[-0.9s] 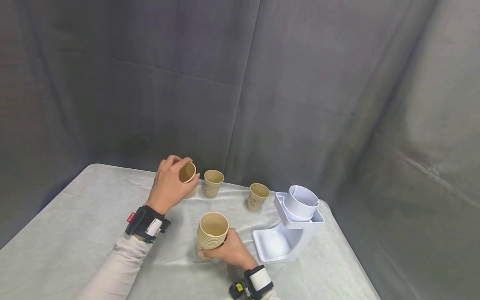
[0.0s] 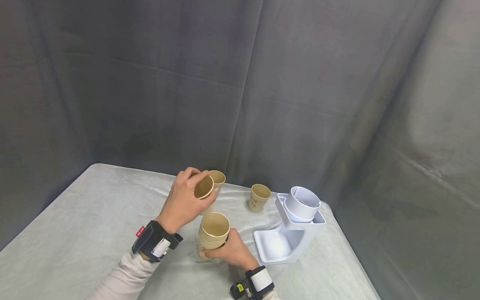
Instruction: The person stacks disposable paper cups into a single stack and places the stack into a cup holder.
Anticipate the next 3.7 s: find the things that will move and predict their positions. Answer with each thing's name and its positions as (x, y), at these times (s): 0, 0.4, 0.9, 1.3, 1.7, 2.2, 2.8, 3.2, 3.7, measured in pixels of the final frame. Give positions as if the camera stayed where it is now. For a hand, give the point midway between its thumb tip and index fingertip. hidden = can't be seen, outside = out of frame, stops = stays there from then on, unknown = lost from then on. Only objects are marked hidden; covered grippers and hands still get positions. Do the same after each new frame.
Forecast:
brown paper cup: (204, 193) (211, 201) (217, 211) (220, 219) (221, 222) (222, 226) (221, 228) (217, 227) (217, 227)
left hand: (216, 180) (223, 189) (230, 200) (232, 207) (232, 211) (231, 216) (231, 218) (225, 207) (217, 181)

